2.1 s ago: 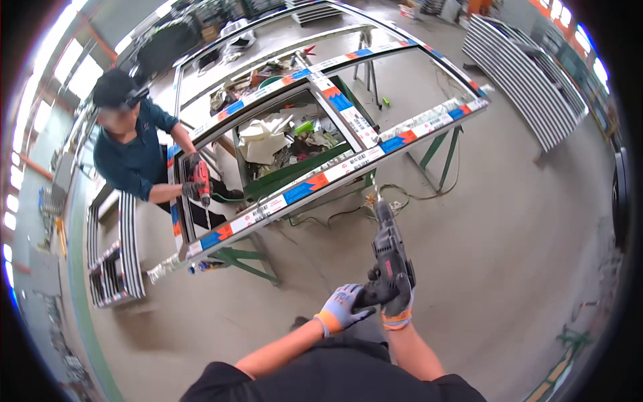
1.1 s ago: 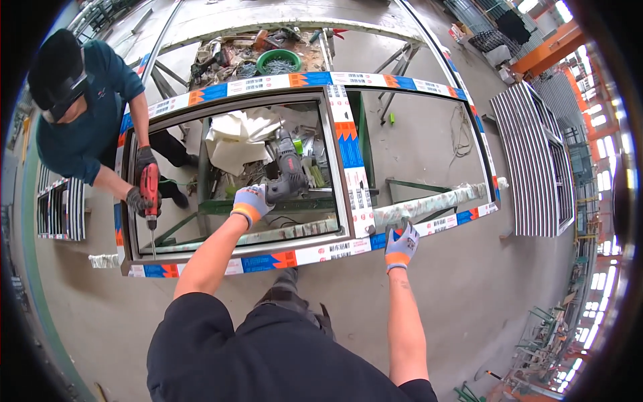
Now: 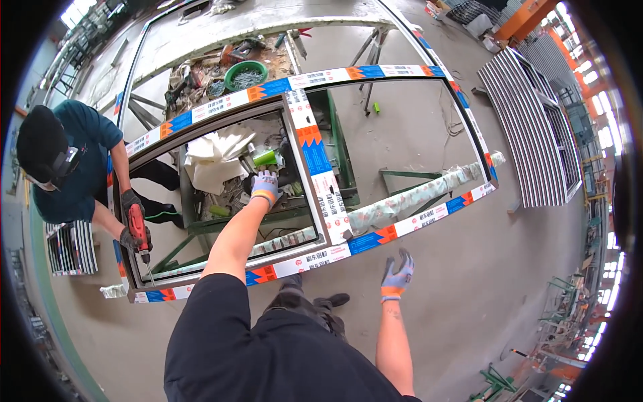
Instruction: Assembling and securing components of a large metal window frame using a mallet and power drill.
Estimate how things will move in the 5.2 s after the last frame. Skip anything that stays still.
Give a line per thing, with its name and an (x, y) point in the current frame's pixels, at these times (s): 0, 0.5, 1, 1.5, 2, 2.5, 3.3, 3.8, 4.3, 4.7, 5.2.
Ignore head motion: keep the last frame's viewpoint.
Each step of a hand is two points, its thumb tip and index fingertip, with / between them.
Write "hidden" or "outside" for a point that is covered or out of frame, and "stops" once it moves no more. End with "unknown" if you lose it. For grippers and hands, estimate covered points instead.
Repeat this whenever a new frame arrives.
left hand: (282, 192)/(274, 178) (298, 218)/(291, 207) (375, 251)/(376, 237) (367, 285)/(362, 276) (355, 348)/(350, 351) outside unknown
right hand: (394, 260)/(402, 254) (389, 353)/(387, 357) (421, 310)/(417, 312) (430, 256)/(432, 250) (370, 251)/(364, 215) (369, 238)/(366, 212) (366, 222)/(369, 202) (369, 229)/(369, 210) (377, 234)/(369, 224) (361, 226)/(363, 210) (371, 230)/(372, 208)

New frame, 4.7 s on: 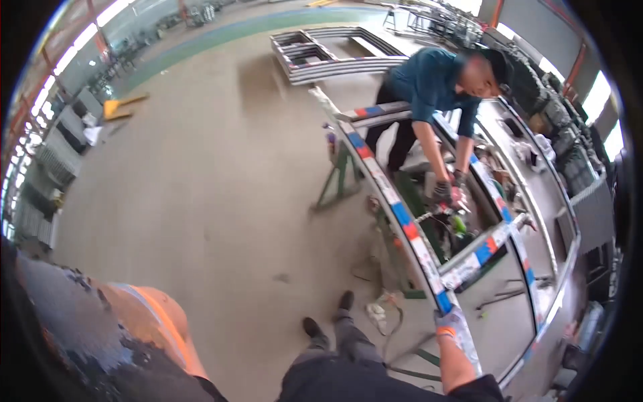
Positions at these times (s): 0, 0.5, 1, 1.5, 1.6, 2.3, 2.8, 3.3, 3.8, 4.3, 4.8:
left hand: (154, 258)/(151, 245) (185, 297)/(190, 291) (288, 297)/(280, 296) (280, 326)/(277, 328) (281, 323)/(279, 326) (279, 329)/(280, 329) (281, 323)/(282, 325) (280, 323)/(281, 324) (279, 325)/(280, 325) (274, 318)/(273, 319) (273, 284)/(272, 285)
right hand: (436, 311)/(447, 309) (436, 319)/(452, 313) (437, 316)/(447, 316) (436, 309)/(446, 307) (436, 307)/(447, 306) (435, 317)/(451, 312) (435, 317)/(451, 313) (434, 317)/(450, 313) (435, 317)/(450, 313) (432, 320)/(451, 312) (414, 283)/(437, 267)

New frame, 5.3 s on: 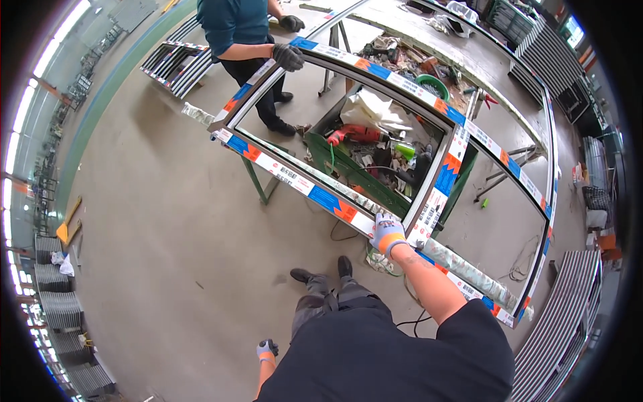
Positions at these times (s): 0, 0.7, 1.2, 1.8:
left hand: (269, 338)/(271, 339) (235, 296)/(234, 297) (242, 289)/(242, 290) (297, 190)/(301, 190)

